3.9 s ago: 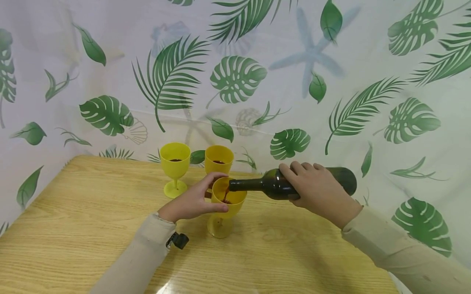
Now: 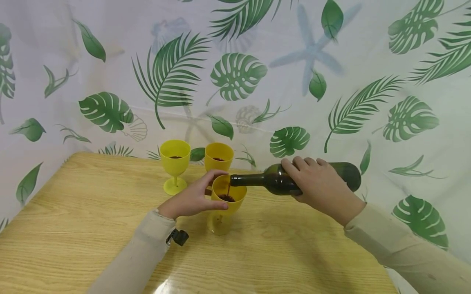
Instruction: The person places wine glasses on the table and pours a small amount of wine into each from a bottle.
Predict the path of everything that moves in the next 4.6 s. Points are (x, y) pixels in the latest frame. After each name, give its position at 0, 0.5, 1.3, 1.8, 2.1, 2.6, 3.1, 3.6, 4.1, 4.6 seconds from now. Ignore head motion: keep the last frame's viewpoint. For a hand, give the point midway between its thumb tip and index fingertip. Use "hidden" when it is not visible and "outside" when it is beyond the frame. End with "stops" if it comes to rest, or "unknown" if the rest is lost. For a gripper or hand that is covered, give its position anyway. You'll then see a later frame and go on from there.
dark green wine bottle: (297, 179) (298, 177) (300, 177) (301, 176) (301, 173) (302, 172) (303, 171) (303, 169) stops
right hand: (292, 180) (293, 179) (294, 179) (294, 177) (294, 176) (295, 174) (297, 174) (298, 172) (298, 171) (297, 168)

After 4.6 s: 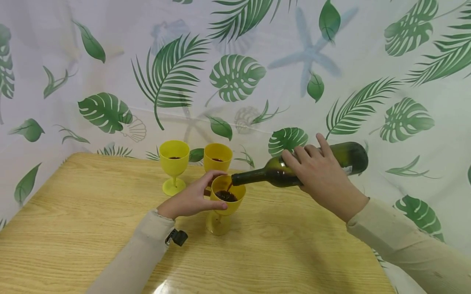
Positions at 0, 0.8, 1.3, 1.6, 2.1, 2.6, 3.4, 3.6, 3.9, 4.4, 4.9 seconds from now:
dark green wine bottle: (302, 167) (302, 167) (300, 166) (298, 164) (297, 165) (297, 164) (293, 160) (293, 159) (291, 159) (290, 166) (286, 176)
right hand: (295, 169) (295, 168) (294, 162) (293, 160) (291, 158) (290, 158) (287, 155) (286, 154) (285, 154) (283, 162) (282, 175)

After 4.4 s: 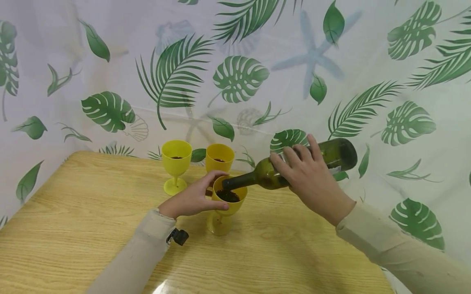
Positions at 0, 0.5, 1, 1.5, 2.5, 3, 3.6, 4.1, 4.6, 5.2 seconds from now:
dark green wine bottle: (292, 167) (289, 178) (286, 185) (278, 193) (271, 197) (284, 194) (299, 193) stops
right hand: (285, 163) (284, 177) (282, 182) (276, 188) (269, 189) (285, 184) (299, 183) (302, 184) stops

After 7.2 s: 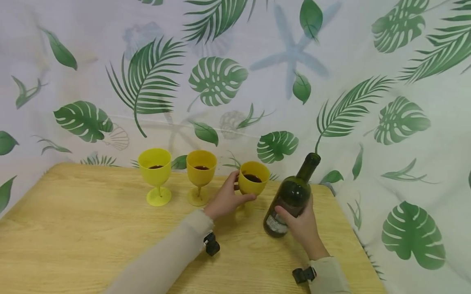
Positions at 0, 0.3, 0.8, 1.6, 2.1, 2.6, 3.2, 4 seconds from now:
dark green wine bottle: (290, 200) (290, 200) (290, 200) (291, 199) (292, 196) (296, 186) (304, 176) (304, 176)
left hand: (256, 179) (257, 175) (249, 178) (207, 198) (201, 196) (197, 195) (195, 196) (186, 187)
right hand: (291, 191) (292, 190) (291, 191) (291, 190) (292, 187) (295, 179) (302, 170) (307, 183)

